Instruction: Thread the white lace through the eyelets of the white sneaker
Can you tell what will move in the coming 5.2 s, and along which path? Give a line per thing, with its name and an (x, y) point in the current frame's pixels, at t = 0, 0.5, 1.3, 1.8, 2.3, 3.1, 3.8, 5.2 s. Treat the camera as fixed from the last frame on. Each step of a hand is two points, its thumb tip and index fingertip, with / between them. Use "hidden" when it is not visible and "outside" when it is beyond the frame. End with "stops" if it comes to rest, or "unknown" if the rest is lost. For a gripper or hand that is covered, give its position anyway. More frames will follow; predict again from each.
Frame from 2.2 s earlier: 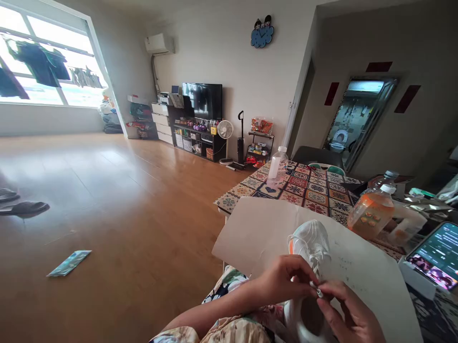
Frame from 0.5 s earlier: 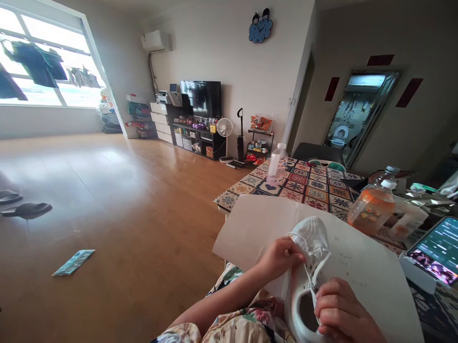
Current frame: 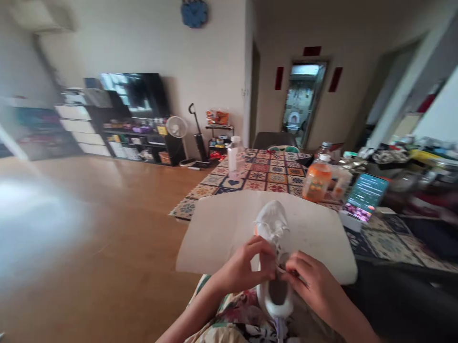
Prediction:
white shoelace: (278, 267) (285, 253) (278, 266) (276, 263) (288, 254) (287, 265) (281, 267) (276, 256)
left hand: (277, 277)/(275, 263) (274, 261)/(277, 262) (272, 263)/(272, 267) (256, 261)/(252, 272) (250, 281)/(242, 294) (284, 289)/(282, 297) (280, 272)/(275, 278) (257, 252)/(252, 264)
right hand: (285, 273)/(286, 282) (294, 260)/(290, 267) (287, 267)/(283, 268) (287, 273)/(287, 274) (351, 250)/(338, 263) (293, 270)/(296, 285) (285, 284)/(279, 279) (297, 264)/(295, 271)

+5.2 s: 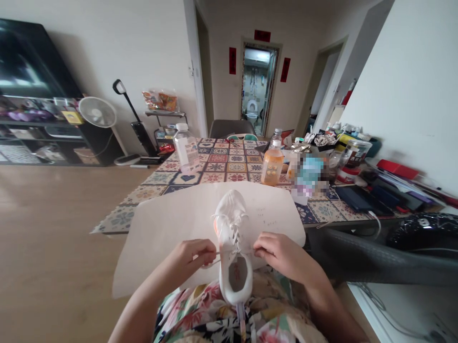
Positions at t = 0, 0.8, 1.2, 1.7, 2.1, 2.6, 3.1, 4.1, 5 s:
white shoelace: (235, 251) (236, 249) (236, 253) (236, 246) (236, 249) (235, 247) (233, 248) (239, 258) (234, 268)
left hand: (215, 252)/(211, 266) (228, 253)/(228, 262) (237, 257)/(234, 252) (233, 252)/(231, 256) (232, 252)/(235, 256) (234, 251)/(229, 253) (230, 232)/(221, 226) (229, 259)/(229, 265) (197, 273)/(198, 283)
right hand: (256, 252)/(254, 259) (244, 252)/(243, 252) (234, 265)/(236, 258) (241, 253)/(237, 244) (236, 259)/(235, 256) (238, 261)/(234, 262) (237, 277)/(244, 284) (245, 257)/(237, 256) (250, 279)/(253, 279)

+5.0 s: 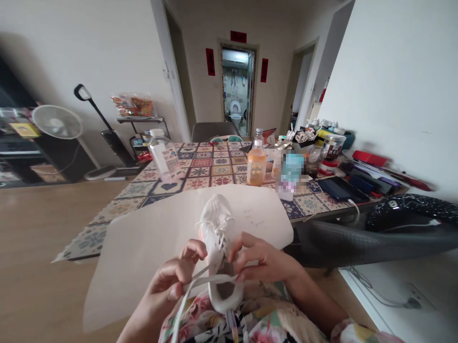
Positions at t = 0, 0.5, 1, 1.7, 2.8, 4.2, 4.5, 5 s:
white shoelace: (219, 276) (225, 256) (225, 269) (221, 269) (223, 256) (224, 256) (223, 252) (223, 252)
left hand: (178, 289)/(181, 299) (207, 303)/(213, 299) (226, 278)/(222, 281) (218, 271)/(216, 278) (197, 255)/(202, 260) (222, 262)/(222, 253) (224, 258)/(222, 259) (221, 258)/(221, 257)
right hand: (236, 285)/(240, 284) (250, 256)/(247, 260) (230, 282)/(225, 287) (229, 275)/(223, 273) (239, 257)/(248, 265) (227, 256)/(226, 256) (227, 260)/(227, 260) (225, 260)/(220, 252)

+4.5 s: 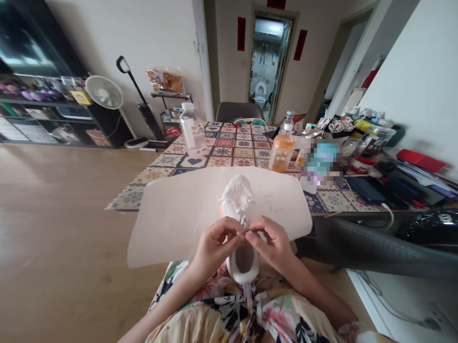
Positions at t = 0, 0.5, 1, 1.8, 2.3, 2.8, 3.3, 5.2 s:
white shoelace: (244, 229) (243, 229) (244, 233) (239, 229) (235, 237) (244, 244) (241, 239) (253, 233)
left hand: (245, 234)/(242, 235) (241, 233)/(240, 233) (238, 229)/(239, 234) (228, 218)/(228, 218) (218, 219)/(218, 222) (234, 238)/(238, 237) (239, 241)/(236, 249) (150, 276)/(161, 279)
right hand: (248, 237)/(247, 237) (245, 236)/(241, 229) (239, 243)/(244, 235) (246, 259)/(245, 252) (240, 241)/(230, 230) (262, 278)/(251, 285) (252, 240)/(242, 233) (323, 209)/(307, 216)

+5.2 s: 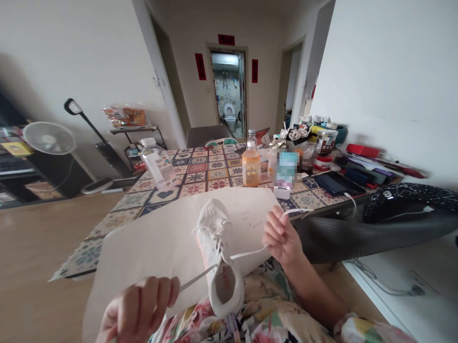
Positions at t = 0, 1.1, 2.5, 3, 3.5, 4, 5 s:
white shoelace: (226, 259) (219, 273) (221, 262) (221, 261) (219, 258) (219, 258) (221, 255)
left hand: outside (216, 286)/(215, 299) (194, 266)/(197, 273) (198, 278)/(194, 287) (205, 268)/(207, 275) (218, 264)/(219, 269) (218, 261)/(217, 262)
right hand: (284, 217)/(277, 226) (227, 288)/(217, 291) (235, 248)/(243, 257) (241, 266)/(247, 265) (230, 258)/(230, 257) (221, 258)/(221, 260) (223, 260)/(221, 258)

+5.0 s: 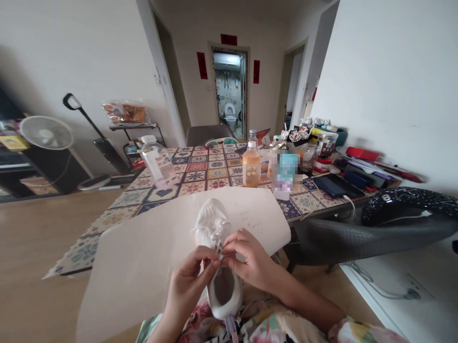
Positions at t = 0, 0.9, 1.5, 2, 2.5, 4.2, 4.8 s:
white shoelace: (220, 254) (218, 258) (216, 262) (218, 256) (217, 254) (227, 267) (220, 276)
left hand: (216, 261)/(216, 262) (215, 256)/(212, 258) (208, 253)/(206, 244) (217, 287)/(216, 276) (220, 299)/(220, 293) (217, 280)/(217, 296) (221, 292)/(217, 294)
right hand: (222, 259)/(220, 258) (223, 271)/(223, 277) (225, 272)/(223, 278) unknown

